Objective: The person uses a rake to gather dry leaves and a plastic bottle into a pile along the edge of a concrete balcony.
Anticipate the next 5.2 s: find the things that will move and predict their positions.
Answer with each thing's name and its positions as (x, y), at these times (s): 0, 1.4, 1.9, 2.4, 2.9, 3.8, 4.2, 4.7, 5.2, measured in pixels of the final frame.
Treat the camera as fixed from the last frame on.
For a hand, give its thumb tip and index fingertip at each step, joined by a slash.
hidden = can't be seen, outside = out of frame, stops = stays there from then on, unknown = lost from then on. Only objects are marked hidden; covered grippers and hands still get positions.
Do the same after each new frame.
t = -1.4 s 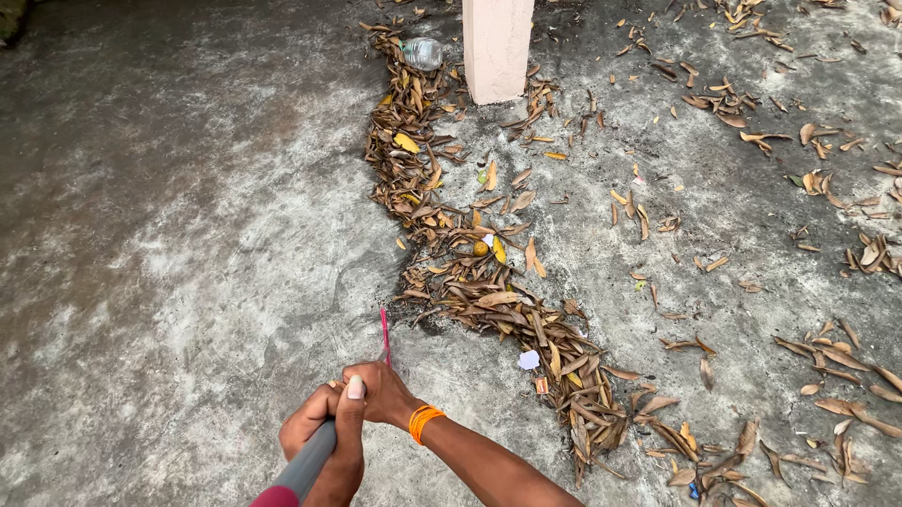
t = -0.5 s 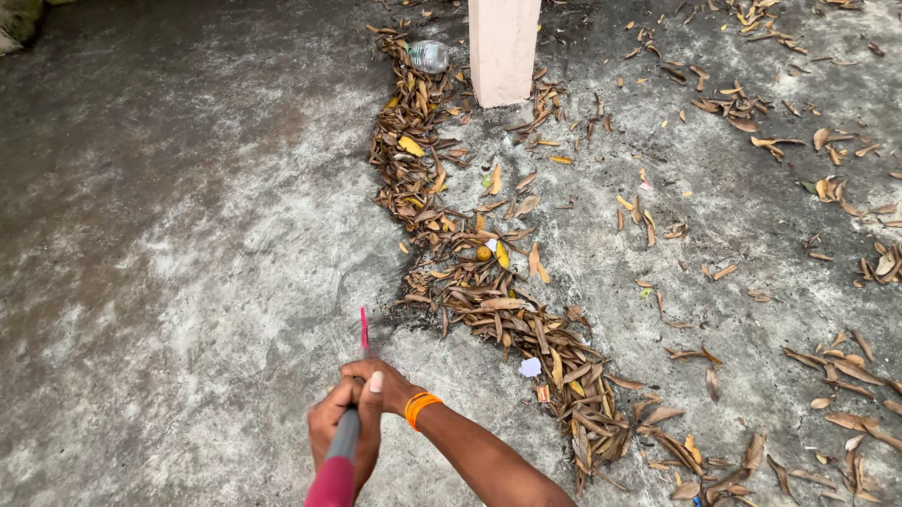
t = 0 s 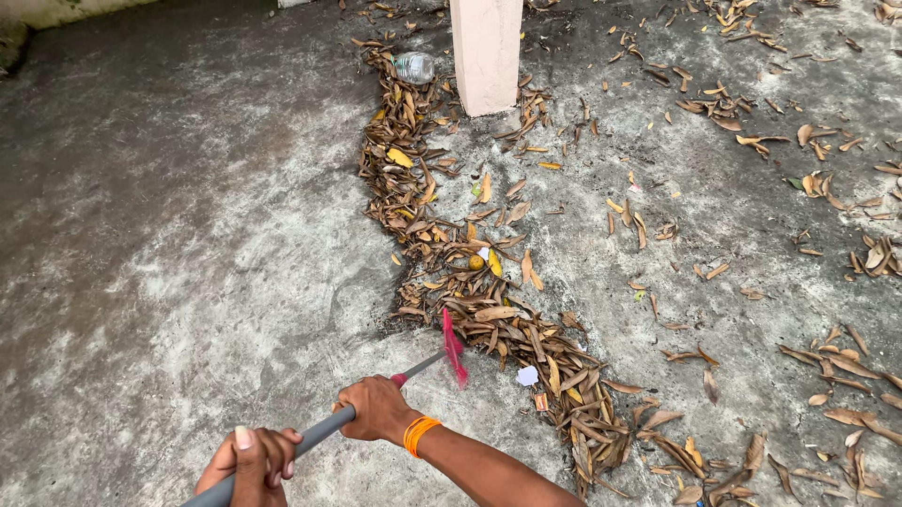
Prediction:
pink and grey broom: (331, 425) (347, 399) (338, 376) (321, 374) (271, 333) (286, 308) (256, 280) (288, 303) (301, 305)
pile of dry leaves: (462, 282) (467, 255) (440, 248) (414, 253) (375, 233) (403, 187) (397, 174) (408, 187) (401, 179)
left hand: (236, 427)/(267, 464) (366, 352)/(367, 387) (283, 364)/(294, 402) (276, 349)/(281, 381) (234, 311)/(235, 344) (221, 268)/(234, 301) (268, 211)/(266, 245) (235, 261)/(249, 293) (310, 252)/(297, 280)
right hand: (344, 420)/(350, 419) (377, 370)/(387, 363) (345, 352)/(368, 366) (347, 364)/(366, 362) (287, 315)/(309, 328) (316, 300)/(334, 311) (294, 275)/(308, 271) (319, 307)/(337, 312) (298, 296)/(305, 292)

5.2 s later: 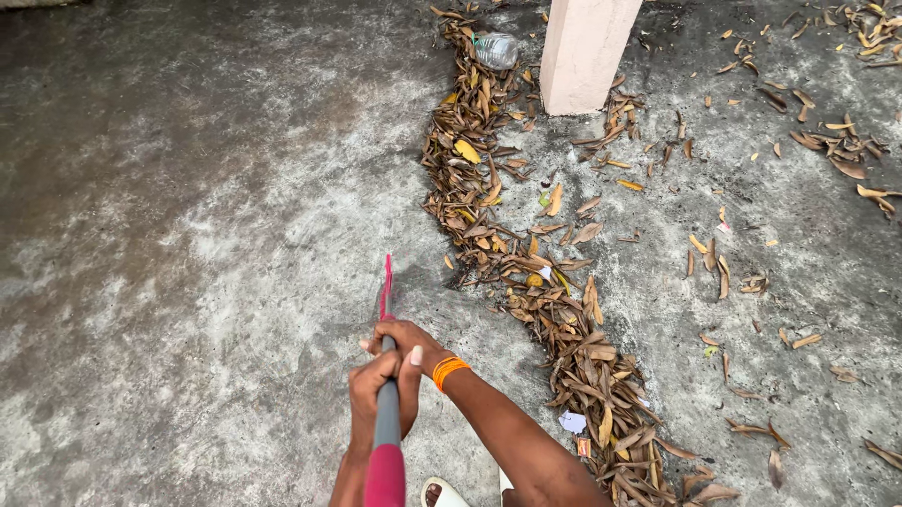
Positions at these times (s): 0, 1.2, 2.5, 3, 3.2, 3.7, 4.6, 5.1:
pink and grey broom: (388, 390) (372, 324) (347, 328) (344, 348) (377, 346) (372, 369) (373, 354) (367, 325)
pile of dry leaves: (530, 279) (532, 273) (527, 271) (523, 270) (537, 268) (537, 256) (537, 256) (526, 246)
left hand: (414, 354)/(396, 387) (334, 288)/(347, 324) (303, 276)/(316, 320) (358, 302)/(360, 341) (325, 317)/(343, 351) (399, 317)/(390, 354) (400, 298)/(394, 335) (314, 287)/(332, 324)
right hand: (377, 359)/(385, 353) (391, 329)/(400, 326) (360, 319)/(382, 333) (371, 334)/(374, 328) (398, 345)/(416, 350) (374, 333)/(390, 331) (380, 325)/(395, 319) (399, 324)/(400, 323)

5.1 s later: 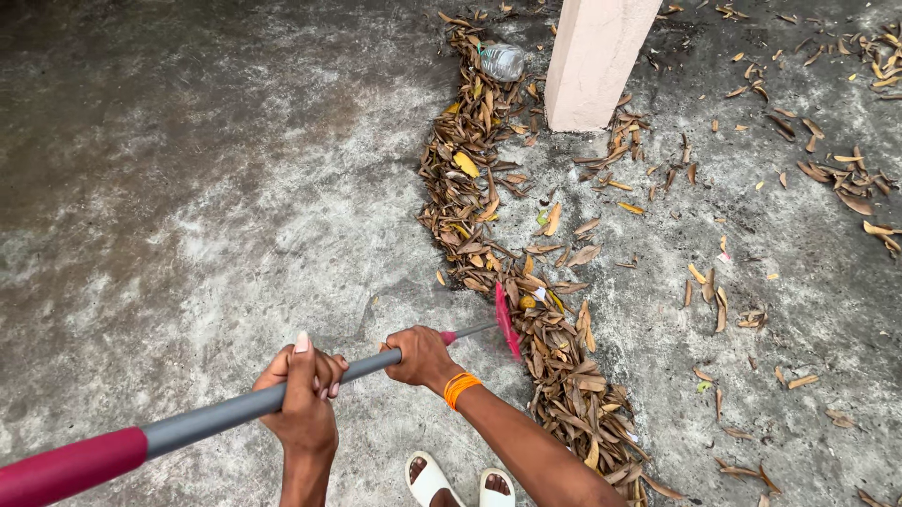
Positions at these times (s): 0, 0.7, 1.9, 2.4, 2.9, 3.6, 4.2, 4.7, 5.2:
pink and grey broom: (355, 369) (273, 330) (200, 287) (249, 288) (272, 235) (344, 205) (402, 240) (412, 176) (441, 236)
pile of dry leaves: (527, 299) (458, 269) (422, 244) (456, 235) (456, 235) (506, 180) (545, 196) (558, 162) (560, 184)
small round yellow fruit: (527, 301) (527, 301) (527, 301) (527, 301) (527, 301) (518, 208) (550, 236) (574, 200) (574, 200)
left hand: (299, 339)/(316, 380) (216, 300)/(230, 333) (106, 251)/(121, 286) (215, 255)/(219, 283) (245, 208)/(248, 241) (303, 150)/(309, 184) (375, 196)/(380, 223) (411, 132)/(406, 165) (430, 192)/(427, 219)
right hand: (390, 359)/(391, 359) (307, 335)/(314, 333) (239, 280)/(260, 295) (261, 300)/(277, 300) (274, 248)/(290, 250) (364, 216)/(376, 223) (432, 253)/(436, 254) (401, 195)/(420, 199) (456, 250)/(454, 248)

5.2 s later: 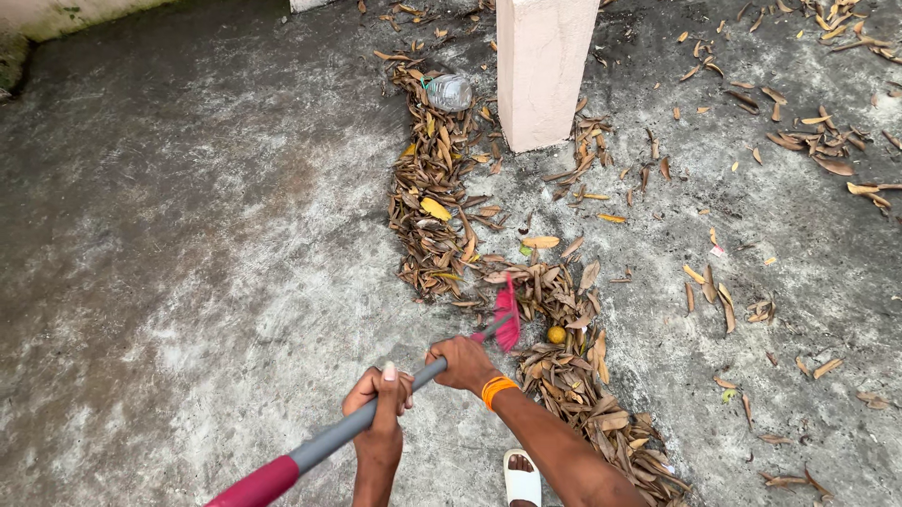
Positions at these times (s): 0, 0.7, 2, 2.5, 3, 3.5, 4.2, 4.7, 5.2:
pink and grey broom: (414, 382) (383, 401) (360, 373) (385, 380) (370, 358) (348, 344) (269, 249) (322, 241) (305, 184)
pile of dry leaves: (536, 290) (545, 281) (537, 273) (543, 267) (531, 268) (473, 240) (402, 213) (408, 194) (411, 123)
left hand: (387, 367)/(391, 399) (401, 351)/(397, 389) (310, 354)/(322, 388) (411, 332)/(400, 368) (321, 332)/(333, 366) (363, 300)/(347, 329) (209, 194)/(210, 228) (314, 188)/(303, 214) (260, 123)/(265, 156)
right hand: (437, 370)/(434, 368) (387, 363)/(402, 360) (396, 354)/(408, 359) (389, 350)/(404, 341) (407, 340)/(419, 342) (356, 320)/(373, 309) (317, 264)/(322, 268) (332, 241)/(335, 233) (328, 202)/(341, 209)

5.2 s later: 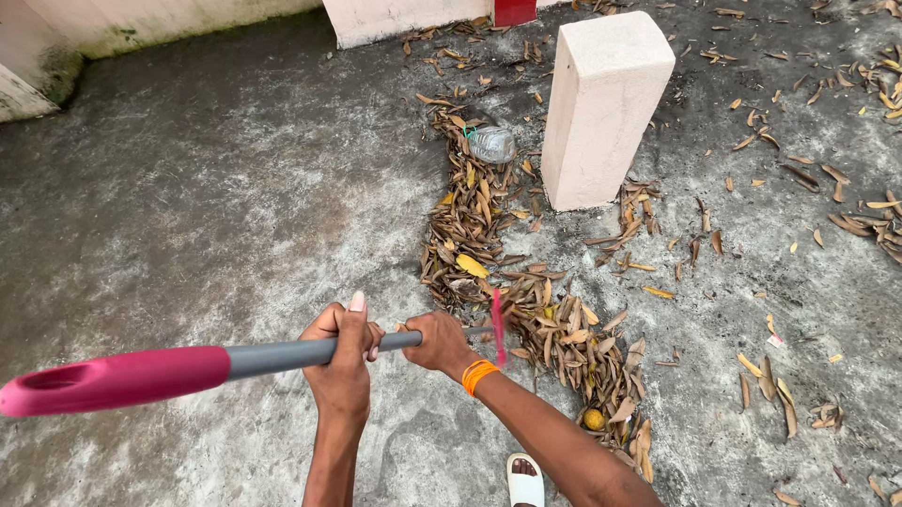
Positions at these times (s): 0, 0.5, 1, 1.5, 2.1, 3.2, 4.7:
pink and grey broom: (386, 342) (427, 353) (401, 322) (419, 357) (368, 344) (372, 367) (386, 307)
pile of dry leaves: (536, 313) (555, 298) (564, 274) (562, 282) (571, 263) (571, 263) (577, 250)
left hand: (358, 307)/(358, 346) (423, 328)/(416, 361) (386, 294)/(390, 336) (402, 331)/(403, 364) (404, 295)/(398, 331) (407, 315)/(398, 350) (311, 267)/(324, 299)
right hand: (400, 337)/(413, 345) (437, 357)/(440, 351) (395, 317)/(413, 325) (428, 366)/(426, 358) (395, 334)/(395, 327) (391, 348)/(395, 341) (401, 311)/(418, 320)

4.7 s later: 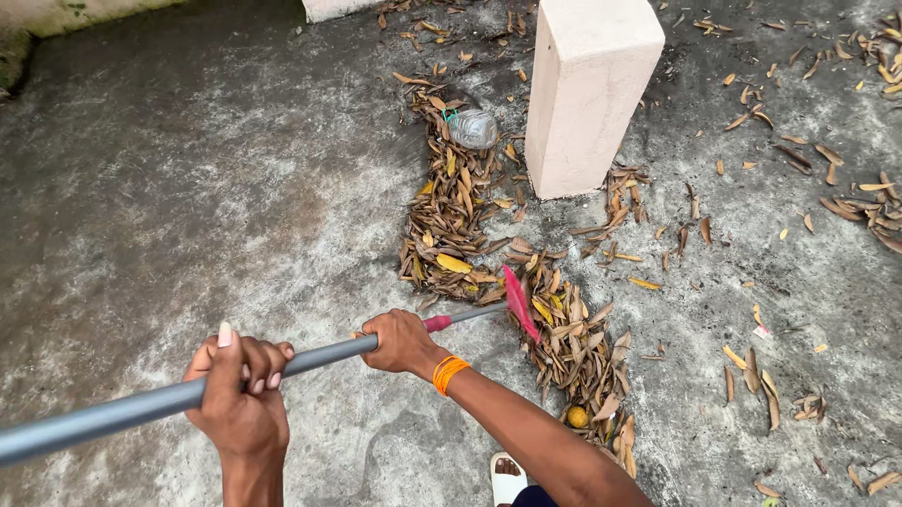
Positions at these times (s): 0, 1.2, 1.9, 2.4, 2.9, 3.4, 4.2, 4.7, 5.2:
pink and grey broom: (333, 352) (287, 278) (274, 262) (264, 241) (298, 246) (315, 212) (314, 188) (352, 222) (323, 169)
pile of dry leaves: (540, 299) (450, 222) (418, 206) (404, 176) (438, 179) (452, 151) (465, 132) (481, 160) (474, 131)
left hand: (224, 333)/(240, 372) (232, 251)/(234, 286) (217, 225)/(217, 253) (255, 218)/(245, 243) (247, 212)/(251, 237) (313, 193)/(302, 217) (271, 130)/(275, 161) (327, 185)/(324, 211) (294, 121)/(296, 151)
right hand: (358, 343)/(379, 351) (306, 287)/(325, 286) (319, 273)/(324, 271) (281, 237)/(301, 240) (338, 257)/(339, 255) (312, 222)/(331, 223) (328, 202)/(345, 211) (364, 234)/(377, 237) (327, 192)/(344, 195)

